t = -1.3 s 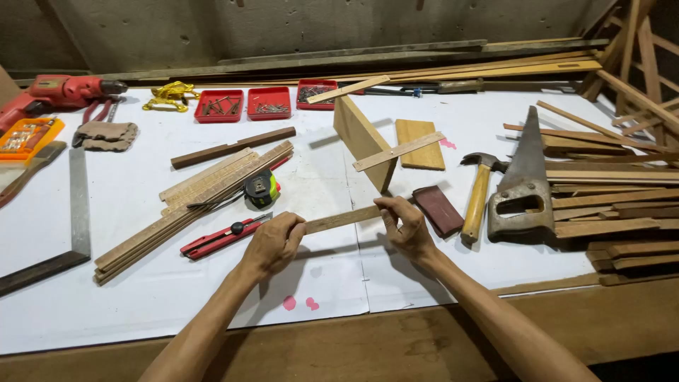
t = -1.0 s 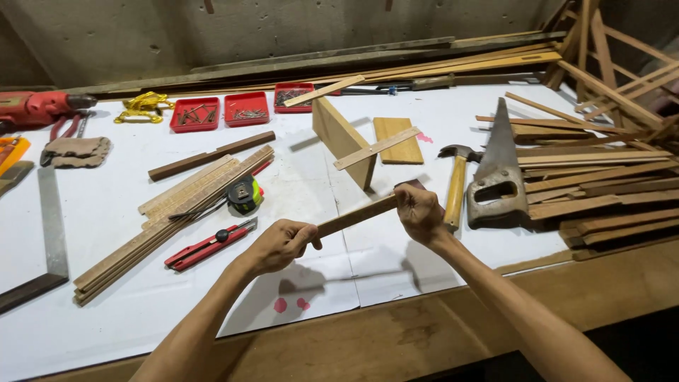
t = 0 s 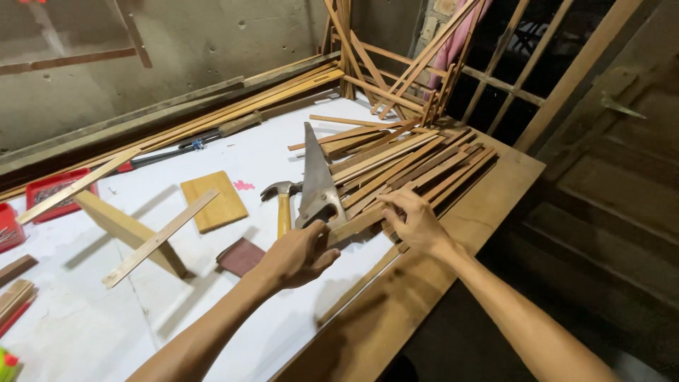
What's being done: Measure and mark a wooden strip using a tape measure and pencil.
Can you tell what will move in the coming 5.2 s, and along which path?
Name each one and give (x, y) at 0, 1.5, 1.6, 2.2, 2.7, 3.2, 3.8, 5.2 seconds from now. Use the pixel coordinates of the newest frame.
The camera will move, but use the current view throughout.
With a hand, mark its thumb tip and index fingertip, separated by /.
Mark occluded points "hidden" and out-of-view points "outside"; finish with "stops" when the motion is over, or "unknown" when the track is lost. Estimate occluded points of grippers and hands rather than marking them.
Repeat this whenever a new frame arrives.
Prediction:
short tan wooden strip: (359, 223) (392, 200) (391, 197) (389, 191) (387, 189) (388, 182) (388, 182) hidden
long brown wooden slat: hidden hidden hidden (422, 182) (415, 188) (407, 187) (415, 174) (422, 196)
left hand: (335, 253)/(319, 245) (367, 218)/(362, 218) (364, 212)/(358, 220) (366, 198)/(368, 198) (363, 202)/(366, 199) (369, 197)/(368, 204) (379, 200)/(377, 202) (356, 230)/(331, 222)
right hand: (384, 212)/(379, 202) (421, 187)/(416, 190) (420, 189)/(411, 182) (415, 188)/(411, 177) (421, 184)/(426, 193) (425, 178)/(429, 184) (424, 176)/(425, 176) (378, 206)/(375, 204)

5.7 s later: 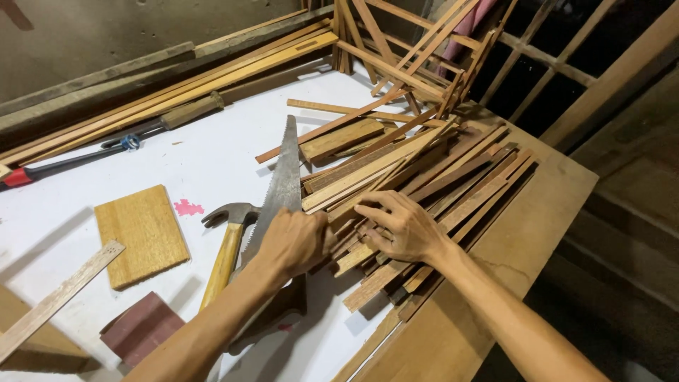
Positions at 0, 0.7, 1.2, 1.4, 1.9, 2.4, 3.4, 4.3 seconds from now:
short brown wooden strip: hidden hidden hidden hidden hidden hidden (356, 198) (67, 354)
left hand: (324, 225)/(315, 242) (296, 218)/(309, 214) (288, 227)/(302, 213) (304, 230)/(313, 205) (322, 256)/(305, 263) (318, 237)/(312, 252) (310, 201)/(306, 173) outside
right hand: (365, 230)/(360, 209) (369, 229)/(364, 199) (368, 232)/(361, 201) (369, 229)/(358, 201) (372, 232)/(374, 228) (371, 223)/(373, 223) (386, 207)/(377, 192) (165, 322)/(141, 286)

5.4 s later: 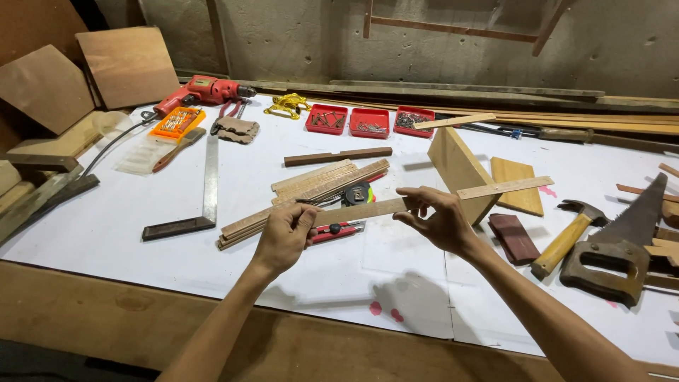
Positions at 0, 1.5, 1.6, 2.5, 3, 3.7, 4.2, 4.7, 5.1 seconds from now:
short brown wooden strip: (359, 211) (410, 248) (412, 246) (414, 241) (470, 229) outside outside outside outside
left hand: (315, 212)/(323, 220) (374, 251)/(369, 249) (376, 254)/(372, 252) (381, 249)/(383, 242) (425, 230)/(424, 223) (650, 312)/(628, 295) outside outside/(678, 263) outside
right hand: (397, 218)/(396, 190) (450, 252)/(446, 248) (451, 253)/(448, 248) (450, 251)/(452, 245) (509, 235)/(520, 238) outside outside outside outside

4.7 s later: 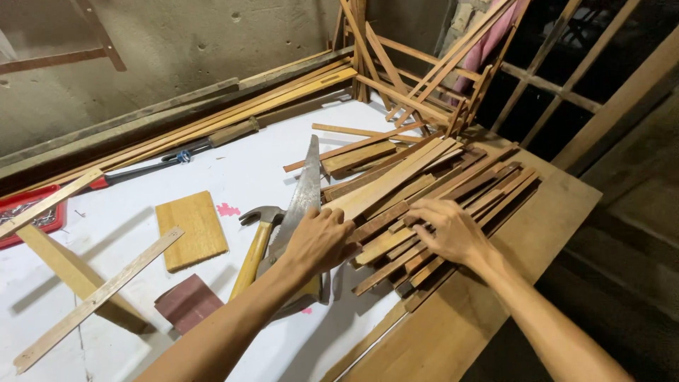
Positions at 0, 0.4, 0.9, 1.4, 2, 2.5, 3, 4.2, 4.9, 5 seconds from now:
long thin reddish wooden strip: (355, 145) (355, 145) (360, 151) (363, 154) (367, 158) (361, 159) (354, 157) (37, 378) outside outside
left hand: (358, 249)/(338, 236) (363, 203)/(349, 194) (349, 165)/(340, 162) (350, 168)/(329, 169) (334, 173)/(319, 173) (329, 185)/(323, 160) (318, 180)/(308, 172) outside unknown
right hand: (416, 227)/(411, 216) (395, 194)/(394, 176) (375, 157)/(367, 147) (377, 160)/(377, 155) (386, 161)/(387, 154) (346, 175)/(339, 165) (346, 170)/(341, 165) outside outside outside

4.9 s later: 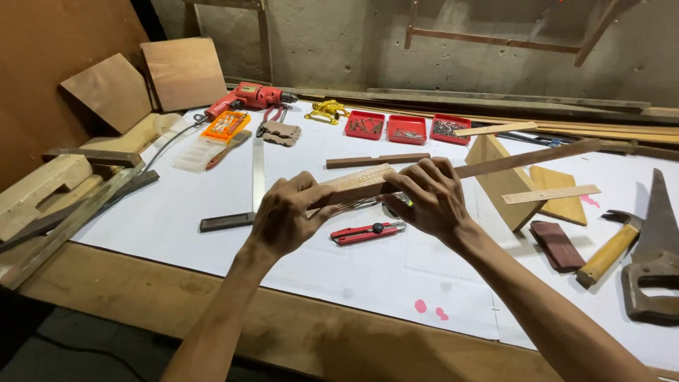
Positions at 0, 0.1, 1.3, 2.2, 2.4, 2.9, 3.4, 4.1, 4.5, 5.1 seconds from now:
long thin reddish wooden strip: (456, 172) (460, 173) (496, 198) (497, 265) (484, 267) (439, 245) (400, 233) (394, 233) (388, 228) (381, 223)
hand saw: (658, 249) (658, 249) (658, 249) (658, 249) (658, 249) (658, 249) (658, 249) (658, 249) (658, 249) (642, 254)
left hand: (339, 212)/(332, 194) (338, 211)/(333, 193) (371, 176)/(374, 171) (405, 249)/(403, 238) (396, 253)/(398, 240) (387, 238)/(385, 222) (356, 222)/(355, 217) (352, 229)/(349, 217) (417, 234)/(411, 230) (588, 290)/(585, 281)
right hand: (381, 197)/(390, 177) (383, 196)/(391, 177) (464, 200)/(470, 183) (489, 267)/(488, 252) (479, 270)/(480, 255) (433, 248)/(433, 232) (404, 232)/(404, 224) (397, 236)/(396, 223) (468, 243)/(464, 227) (647, 304)/(646, 290)

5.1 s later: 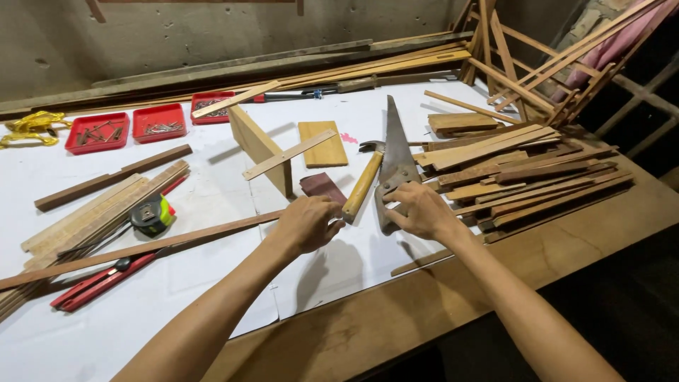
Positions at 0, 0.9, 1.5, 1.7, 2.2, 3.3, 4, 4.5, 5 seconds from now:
long thin reddish wooden strip: (149, 247) (149, 247) (149, 247) (149, 247) (149, 247) (149, 247) (180, 231) (194, 231) (187, 236)
hand saw: (398, 164) (403, 163) (360, 151) (312, 152) (122, 166) outside outside stops
left hand: (341, 226)/(338, 219) (404, 226)/(406, 198) (352, 235)/(358, 200) (321, 238)/(310, 208) (148, 252)/(129, 224) outside (8, 281)/outside (22, 275)/(23, 273) (29, 275)/(21, 262)
right hand: (390, 213)/(389, 200) (418, 190)/(426, 170) (371, 179)/(369, 180) (324, 177)/(324, 178) (138, 196)/(147, 195) outside (32, 279)/(30, 255) (77, 269)/(70, 255) (89, 251)/(85, 233)

